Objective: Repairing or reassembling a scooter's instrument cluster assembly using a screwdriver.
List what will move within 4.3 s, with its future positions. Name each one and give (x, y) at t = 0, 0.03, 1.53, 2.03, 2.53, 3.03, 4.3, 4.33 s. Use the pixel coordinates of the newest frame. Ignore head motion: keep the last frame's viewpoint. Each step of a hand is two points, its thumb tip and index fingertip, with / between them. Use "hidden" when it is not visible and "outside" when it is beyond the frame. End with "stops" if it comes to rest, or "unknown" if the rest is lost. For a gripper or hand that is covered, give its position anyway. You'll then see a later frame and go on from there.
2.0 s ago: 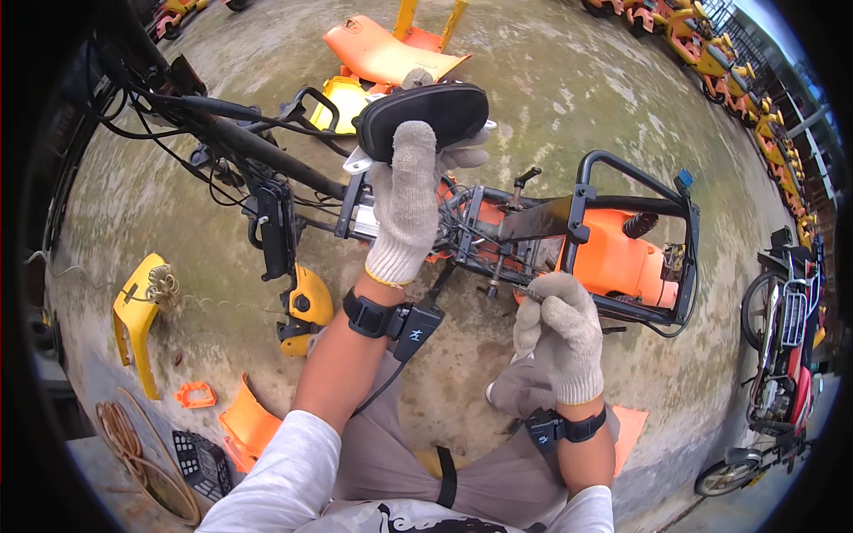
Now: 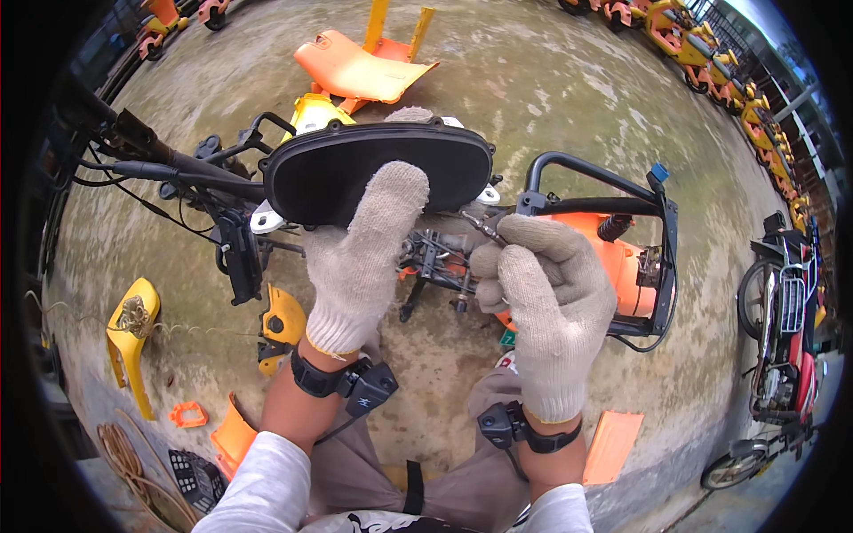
black oval instrument cluster: (377, 173) (377, 174) (398, 204) (386, 189) (374, 179) (373, 188) (377, 189) (379, 194)
small metal screwdriver bit: (485, 228) (484, 228) (485, 228) (493, 211) (451, 221) hidden hidden hidden
left hand: (417, 184)/(413, 129) (419, 185)/(413, 129) (452, 210)/(437, 156) (435, 191)/(416, 149) (414, 178)/(393, 136) (415, 190)/(390, 149) (405, 187)/(386, 141) (415, 194)/(396, 144)
right hand: (508, 256)/(507, 228) (507, 257)/(507, 228) (494, 249)/(502, 207) (498, 249)/(512, 204) (467, 249)/(476, 226) (458, 256)/(463, 233) (487, 247)/(548, 173) (488, 246)/(536, 176)

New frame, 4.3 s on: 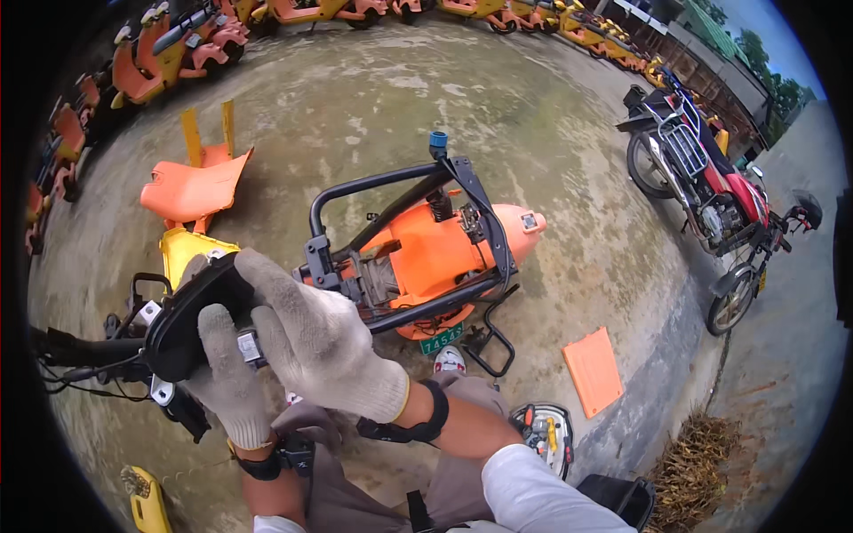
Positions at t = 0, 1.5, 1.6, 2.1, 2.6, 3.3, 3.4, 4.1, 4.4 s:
black oval instrument cluster: (196, 313) (205, 316) (200, 317) (206, 316) (170, 296) hidden hidden hidden hidden
small metal screwdriver bit: hidden hidden hidden hidden (649, 392) (407, 369) (405, 382) (408, 418) (405, 416)
left hand: (209, 303)/(193, 272) (213, 312)/(206, 279) (204, 316)/(197, 281) (207, 321)/(197, 282) (197, 290)/(178, 258) (168, 282)/(176, 269) (172, 289)/(172, 276) (196, 317)/(183, 308) (200, 320)/(186, 311)
right hand: (266, 310)/(254, 249) (273, 321)/(252, 258) (267, 325)/(251, 261) (263, 295)/(262, 254) (638, 394)/(645, 373) (411, 376)/(410, 365) (408, 388)/(408, 379) (408, 418)/(411, 414) (405, 416)/(404, 413)

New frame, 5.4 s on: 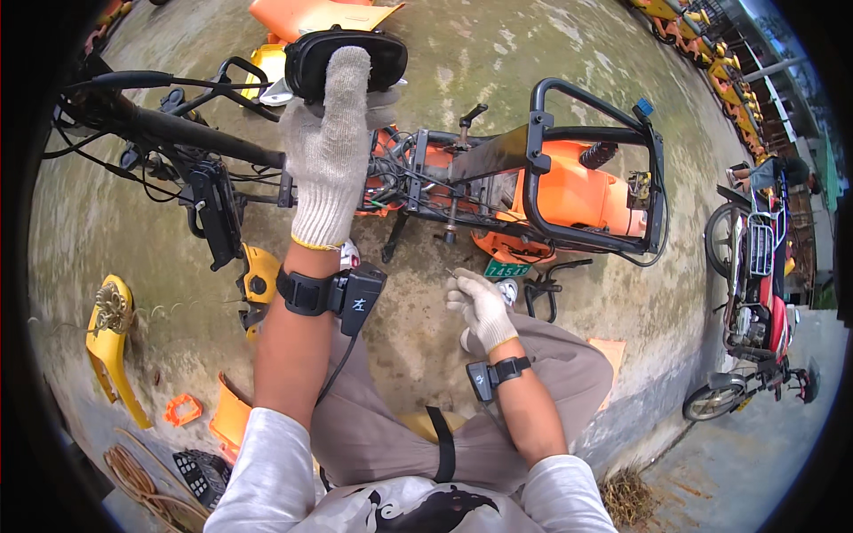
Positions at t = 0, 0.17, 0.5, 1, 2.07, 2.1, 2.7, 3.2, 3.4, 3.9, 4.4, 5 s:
black oval instrument cluster: (345, 63) (379, 83) (413, 80) (410, 129) (406, 175) (407, 173) (408, 174) (408, 173) (403, 174) (376, 175) (408, 187) (428, 168)
small metal screwdriver bit: (452, 273) (479, 253) (540, 258) (585, 204) (529, 207) (530, 206) (526, 210) (519, 202) (504, 208) (491, 187) (555, 232) (558, 225)
left hand: (358, 55)/(371, 62) (364, 55)/(386, 68) (393, 53)/(421, 54) (388, 88)/(423, 82) (414, 135)/(413, 107) (414, 136)/(413, 107) (415, 135)/(411, 108) (402, 122)/(414, 109) (391, 124)/(392, 94) (349, 113)/(364, 75) (408, 137)/(411, 99) (437, 155)/(425, 110)
right hand: (462, 280)/(458, 272) (497, 270)/(488, 256) (575, 283)/(555, 253) (630, 251)/(604, 198) (567, 252)/(555, 201) (569, 253)/(557, 200) (562, 255)/(554, 204) (552, 246)/(548, 199) (538, 255)/(536, 203) (519, 256)/(525, 205) (565, 270)/(588, 208) (579, 282)/(599, 236)

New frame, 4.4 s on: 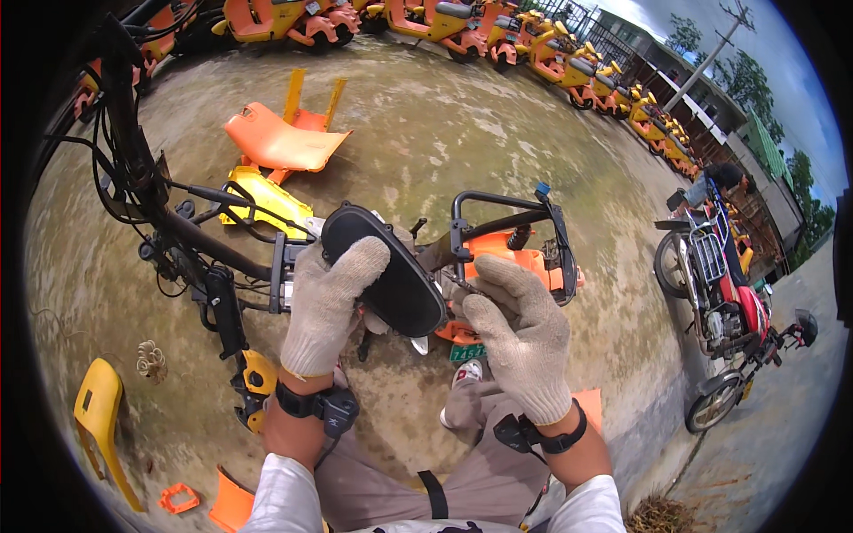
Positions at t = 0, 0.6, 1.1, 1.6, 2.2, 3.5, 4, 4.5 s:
black oval instrument cluster: (382, 270) (390, 261) (391, 262) (404, 270) (413, 270) (425, 277) (423, 279) (395, 253)
small metal screwdriver bit: (460, 282) (456, 276) (456, 264) (461, 256) (469, 255) hidden hidden hidden
left hand: (382, 246)/(377, 227) (394, 253)/(385, 232) (408, 269)/(398, 235) (422, 282)/(426, 238) (430, 286)/(434, 242) (440, 296)/(448, 256) (433, 302)/(443, 262) (401, 266)/(409, 229)
right hand: (470, 300)/(476, 267) (476, 302)/(478, 276) (474, 290)/(475, 265) (474, 270)/(453, 270) (477, 266)/(462, 267) (496, 262)/(467, 276) (474, 275)/(454, 283) (485, 293)/(467, 304)

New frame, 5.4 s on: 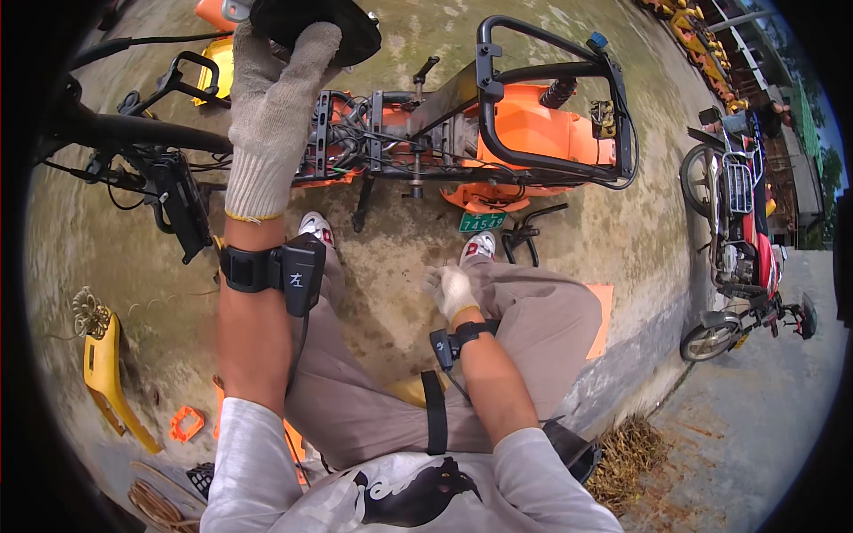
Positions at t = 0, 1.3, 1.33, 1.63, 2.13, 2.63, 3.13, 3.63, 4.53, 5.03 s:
black oval instrument cluster: (315, 24) (311, 73) (310, 74) (304, 68) (295, 58) (319, 20) (322, 15) (330, 26) (325, 25) (321, 38)
small metal screwdriver bit: hidden (413, 291) (412, 291) (411, 291) (424, 260) (477, 159) (437, 23) (424, 9) (414, 12) (398, 8)
left hand: (324, 31)/(300, 1) (307, 50)/(268, 35) (308, 51)/(269, 35) (311, 48)/(267, 31) (336, 44)/(298, 28) (350, 39)/(312, 11) (267, 6)/outside (273, 18)/outside (356, 45)/outside (364, 62)/(339, 20)
right hand: (440, 267)/(436, 260) (418, 295)/(414, 300) (418, 295)/(413, 300) (418, 294)/(414, 296) (429, 261)/(425, 259) (505, 174)/(486, 167) (484, 36)/(451, 36) (473, 25)/(448, 25) (454, 28)/(460, 17) (432, 36)/(451, 36)

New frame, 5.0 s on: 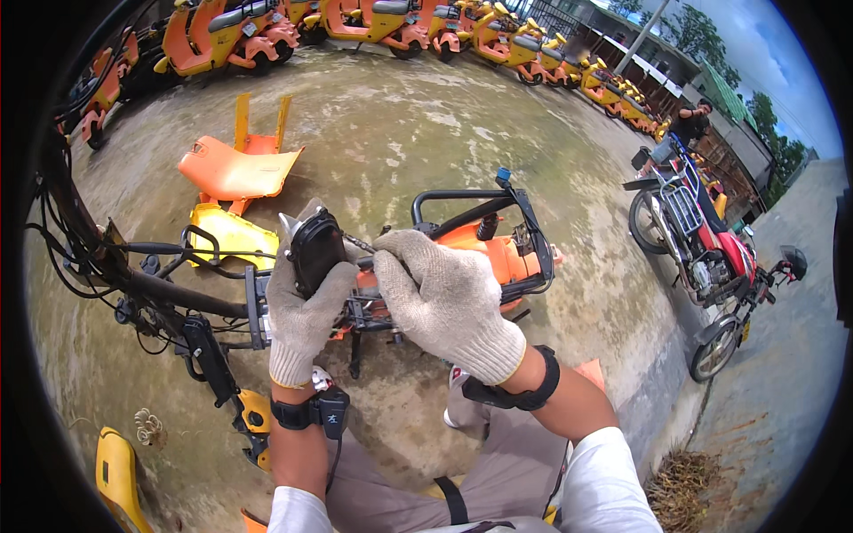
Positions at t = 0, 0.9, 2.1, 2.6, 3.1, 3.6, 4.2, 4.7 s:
black oval instrument cluster: (316, 252) (302, 249) (311, 254) (339, 263) (348, 271) (353, 289) (361, 291) (353, 291)
small metal screwdriver bit: (360, 244) (357, 248) hidden hidden (384, 262) (387, 275) (397, 280) hidden
left hand: (346, 268)/(323, 236) (327, 261)/(307, 233) (337, 270)/(317, 236) (364, 277)/(339, 238) (374, 280)/(357, 248) (398, 287)/(359, 230) (390, 288)/(383, 252) (372, 287)/(377, 257)
right hand: (381, 260)/(391, 253) (361, 262)/(368, 245) (360, 264)/(365, 251) (376, 259)/(388, 254) (390, 273)/(395, 262) (395, 287)/(402, 282) (403, 292)/(401, 292) (399, 288)/(401, 281)

